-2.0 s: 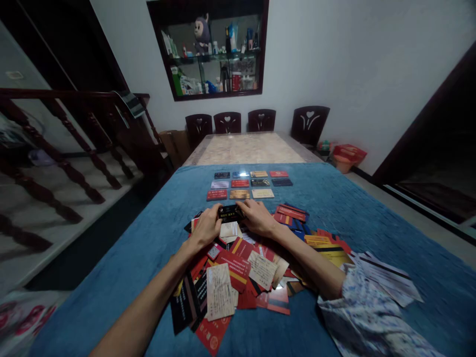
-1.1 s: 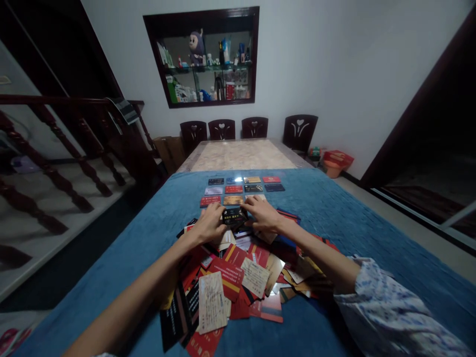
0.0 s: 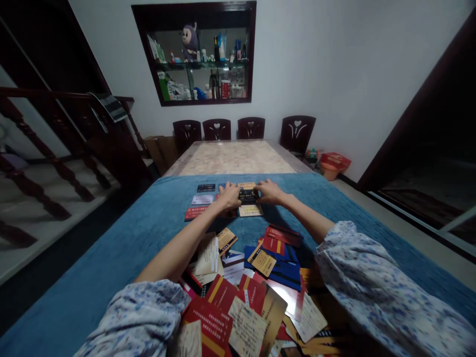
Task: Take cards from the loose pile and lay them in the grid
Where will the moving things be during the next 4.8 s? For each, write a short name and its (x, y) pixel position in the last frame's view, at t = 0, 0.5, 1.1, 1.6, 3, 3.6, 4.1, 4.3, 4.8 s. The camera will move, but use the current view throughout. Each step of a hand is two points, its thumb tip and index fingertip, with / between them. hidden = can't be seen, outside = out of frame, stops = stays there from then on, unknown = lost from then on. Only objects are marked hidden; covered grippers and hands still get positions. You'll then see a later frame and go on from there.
left hand: (239, 202)/(242, 195) (238, 202)/(242, 197) (237, 203)/(242, 198) (238, 204)/(242, 198) (218, 216)/(224, 212) (184, 236)/(194, 231) (175, 274)/(185, 259) (175, 288)/(185, 267) (176, 267)/(184, 258)
right hand: (258, 202)/(255, 194) (257, 203)/(255, 195) (256, 202)/(255, 196) (258, 201)/(255, 197) (245, 210)/(239, 204) (214, 233)/(208, 227) (196, 269)/(192, 258) (197, 272)/(188, 265) (199, 277)/(179, 278)

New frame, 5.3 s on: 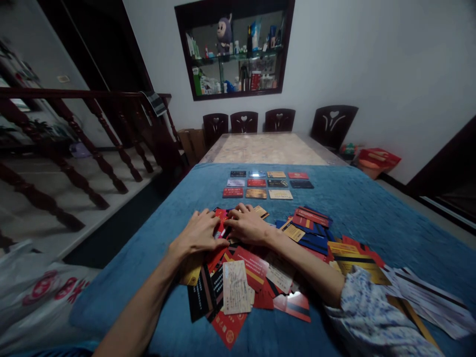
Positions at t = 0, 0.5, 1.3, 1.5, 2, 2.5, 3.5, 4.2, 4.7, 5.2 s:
red card with gold emblem: (221, 223) (221, 223) (220, 225) (220, 224) (221, 221) (223, 220) (223, 217) (220, 216) (223, 212) (225, 210)
left hand: (228, 242)/(220, 231) (226, 239)/(220, 229) (221, 239)/(219, 232) (218, 235)/(217, 235) (212, 222)/(218, 228) (210, 219)/(217, 221) (210, 221)/(215, 216) (211, 218)/(212, 215) (214, 222)/(218, 210) (216, 218)/(221, 206)
right hand: (229, 235)/(224, 226) (232, 232)/(227, 226) (235, 234)/(226, 228) (234, 229)/(227, 227) (233, 223)/(232, 223) (237, 217)/(231, 214) (237, 219)/(230, 210) (236, 220)/(229, 207) (236, 216)/(230, 203) (237, 214)/(233, 203)

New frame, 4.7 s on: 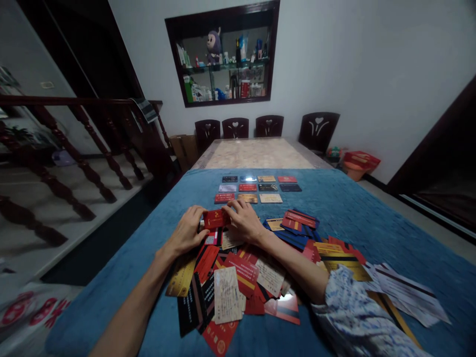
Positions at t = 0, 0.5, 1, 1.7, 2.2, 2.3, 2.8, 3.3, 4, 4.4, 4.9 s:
red card with gold emblem: (215, 218) (217, 216) (240, 208) (281, 199) (295, 196) stops
left hand: (206, 229)/(209, 216) (208, 225)/(212, 212) (229, 218)/(232, 205) (269, 208)/(270, 200) (286, 203)/(284, 200) (288, 202)/(285, 199) (287, 201)/(284, 198) (287, 201)/(285, 200) (286, 200)/(285, 201) (286, 201)/(285, 201) (281, 196)/(284, 194)
right hand: (228, 222)/(221, 210) (228, 220)/(225, 209) (252, 215)/(244, 201) (288, 208)/(285, 199) (303, 204)/(299, 196) (304, 204)/(300, 196) (302, 202)/(297, 195) (302, 202)/(296, 195) (303, 203)/(296, 193) (303, 203)/(296, 193) (303, 202)/(298, 197)

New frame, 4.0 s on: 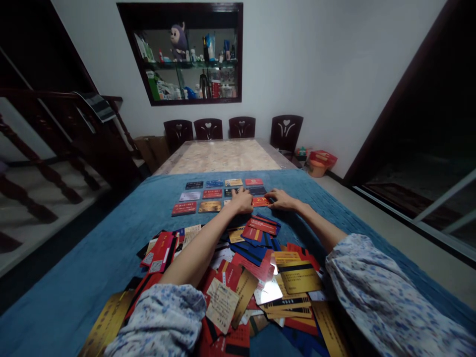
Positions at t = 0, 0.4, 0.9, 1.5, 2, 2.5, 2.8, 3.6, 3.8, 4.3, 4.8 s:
left hand: (251, 207)/(251, 207) (251, 208)/(252, 207) (245, 203)/(250, 200) (231, 209)/(237, 206) (206, 227)/(208, 226) (197, 251)/(192, 249) (200, 254)/(191, 255) (197, 253)/(198, 250) (197, 253)/(198, 253) (193, 254)/(200, 250) (182, 250)/(193, 253)
right hand: (269, 207)/(263, 197) (269, 207)/(263, 198) (269, 206)/(265, 201) (261, 205)/(256, 200) (236, 219)/(229, 215) (207, 233)/(199, 229) (208, 238)/(196, 235) (209, 240)/(203, 238) (208, 241)/(206, 240) (207, 236)/(209, 240) (210, 230)/(207, 233)

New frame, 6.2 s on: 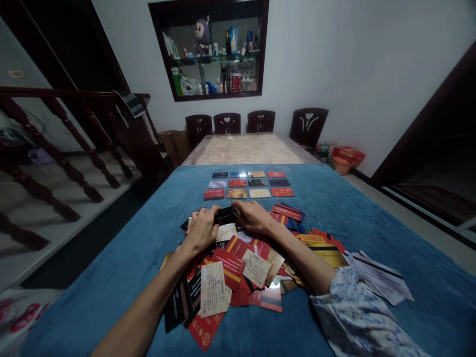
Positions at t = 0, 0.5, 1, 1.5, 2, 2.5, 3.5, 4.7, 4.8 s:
black card with gold lettering: (227, 214) (227, 212) (227, 212) (228, 213) (227, 213) (238, 203) (260, 182) stops
left hand: (214, 226)/(221, 213) (215, 225)/(220, 207) (216, 224)/(220, 207) (216, 223)/(221, 208) (215, 223)/(220, 209) (227, 212)/(232, 199) (251, 188)/(254, 183) stops
right hand: (240, 220)/(230, 207) (240, 218)/(230, 203) (238, 219)/(231, 203) (239, 220)/(232, 205) (238, 220)/(231, 206) (249, 210)/(242, 198) (267, 189)/(265, 183) stops

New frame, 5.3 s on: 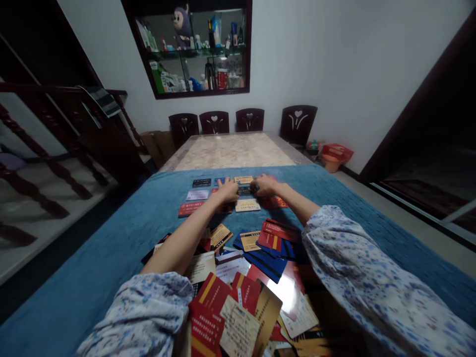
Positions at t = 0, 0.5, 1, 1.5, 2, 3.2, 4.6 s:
left hand: (236, 197)/(238, 192) (232, 195)/(236, 194) (233, 202)/(238, 199) (240, 214)/(245, 209) (262, 229)/(269, 223) (263, 231)/(274, 229) (262, 223)/(270, 223)
right hand: (256, 195)/(252, 190) (256, 192)/(251, 187) (262, 194)/(260, 197) (272, 208)/(271, 212) (287, 226)/(286, 224) (291, 233)/(284, 233) (297, 229)/(289, 221)

